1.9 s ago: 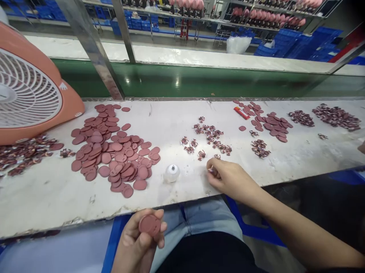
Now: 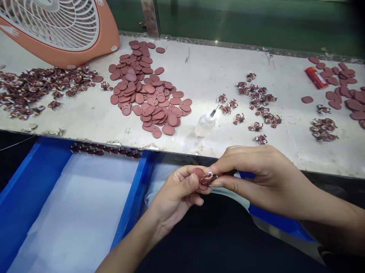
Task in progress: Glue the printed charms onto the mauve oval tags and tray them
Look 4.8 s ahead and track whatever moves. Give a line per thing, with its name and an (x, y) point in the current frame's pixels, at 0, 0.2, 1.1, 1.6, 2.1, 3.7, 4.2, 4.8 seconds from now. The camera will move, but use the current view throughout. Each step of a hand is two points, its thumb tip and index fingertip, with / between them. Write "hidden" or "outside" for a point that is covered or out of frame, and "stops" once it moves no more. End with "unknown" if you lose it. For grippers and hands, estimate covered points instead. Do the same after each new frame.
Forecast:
mauve oval tag: (201, 179) (200, 179) (197, 181) (195, 179) (190, 180) (99, 162) (94, 163) (96, 161)
small printed figure charm: (209, 177) (207, 178) (203, 186) (202, 184) (195, 182) (98, 171) (94, 166) hidden
left hand: (199, 172)/(203, 181) (198, 175)/(202, 180) (196, 177)/(202, 178) (193, 175)/(200, 175) (184, 174)/(193, 180) (99, 166)/(102, 168) (101, 159)/(97, 160) (101, 157)/(97, 157)
right hand: (212, 182)/(206, 182) (212, 181)/(203, 184) (212, 186)/(202, 188) (212, 186)/(200, 184) (206, 202)/(193, 176) (200, 196)/(188, 197) unknown

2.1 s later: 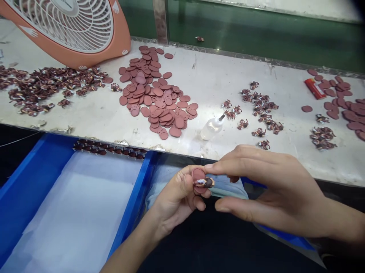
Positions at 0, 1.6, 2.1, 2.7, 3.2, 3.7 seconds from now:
clear glue bottle with needle tip: (212, 128) (212, 128) (212, 128) (212, 128) (212, 128) (208, 155)
mauve oval tag: (199, 180) (105, 161) (96, 162) (98, 160) hidden hidden
mauve oval tag: hidden hidden hidden hidden (162, 135) (190, 177)
small printed figure charm: (204, 183) (105, 169) (96, 165) hidden hidden hidden
left hand: (194, 174)/(201, 181) (106, 165)/(108, 167) (103, 159)/(99, 159) (104, 156)/(99, 156) (169, 157)/(159, 136) (186, 174)/(191, 178)
right hand: (218, 201)/(207, 175) (208, 197)/(197, 197) unknown

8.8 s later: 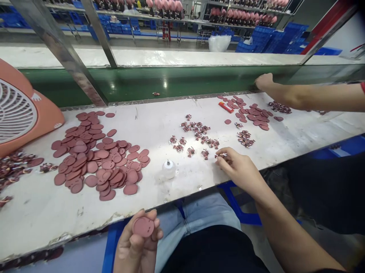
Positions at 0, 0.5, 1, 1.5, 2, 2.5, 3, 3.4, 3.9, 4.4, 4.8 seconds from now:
mauve oval tag: (143, 227) (135, 224) (127, 221) (149, 242) (163, 250) (166, 246) (164, 246) (164, 249) (162, 257) (158, 256) (156, 257)
small printed figure charm: (221, 158) (204, 158) (204, 158) (210, 176) (191, 218) (188, 222) (186, 224) (186, 231) (196, 244) (207, 241) (201, 238)
small printed figure charm: (156, 94) (163, 90) (177, 101) (185, 117) stops
right hand: (217, 160)/(215, 158) (160, 93)/(162, 91) (176, 99)/(178, 100) (196, 188)/(189, 185) (179, 241)/(170, 238) (176, 239)/(167, 245) (174, 245)/(169, 248) (175, 250)/(168, 256) (179, 257)/(169, 263) (184, 256)/(164, 263) (178, 259)/(156, 266)

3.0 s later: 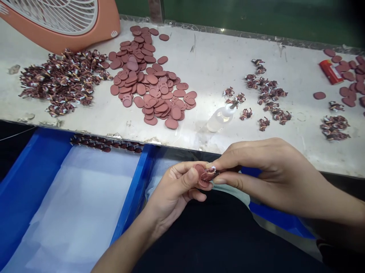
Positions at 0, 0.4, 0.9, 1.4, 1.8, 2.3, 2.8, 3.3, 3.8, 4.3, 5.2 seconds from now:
mauve oval tag: (202, 176) (201, 178) (201, 182) (199, 179) (197, 179) (187, 180) (188, 180) (190, 176) (187, 175) (177, 141) (101, 160)
small printed figure charm: (209, 174) (208, 179) (215, 192) (229, 195) (224, 190) (210, 180) (206, 176) (205, 175) (202, 174) (186, 153) (107, 162)
left hand: (200, 166)/(209, 178) (201, 170)/(208, 179) (198, 173)/(207, 171) (201, 175)/(208, 170) (196, 175)/(207, 169) (178, 172)/(198, 179) (181, 170)/(197, 179) (190, 172)/(199, 168) (181, 169)/(195, 166) (168, 163)/(169, 157) (107, 155)/(105, 155)
right hand: (216, 180)/(212, 179) (218, 183)/(210, 184) (222, 191)/(209, 190) (227, 193)/(206, 187) (221, 191)/(199, 185) (210, 196)/(193, 173) (203, 192)/(187, 178) (199, 181)/(192, 180) (194, 180)/(186, 177) (185, 157)/(178, 152) (198, 165)/(194, 164)

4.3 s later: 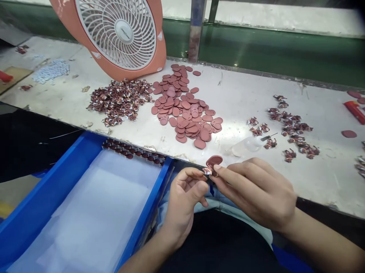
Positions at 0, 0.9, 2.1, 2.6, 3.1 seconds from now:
clear glue bottle with needle tip: (247, 146) (247, 146) (247, 146) (272, 158) (262, 163)
mauve oval tag: (214, 161) (126, 164) hidden hidden hidden
mauve oval tag: hidden hidden hidden (206, 165) (229, 178)
small printed figure charm: (209, 171) (126, 166) hidden hidden hidden
left hand: (208, 180)/(202, 174) (132, 160)/(129, 160) (188, 158)/(185, 142) (203, 166)/(209, 164) (237, 202)/(224, 169)
right hand: (220, 177)/(217, 171) (226, 186)/(225, 185) (239, 159)/(266, 136) (252, 161)/(252, 151) (235, 178)/(238, 164)

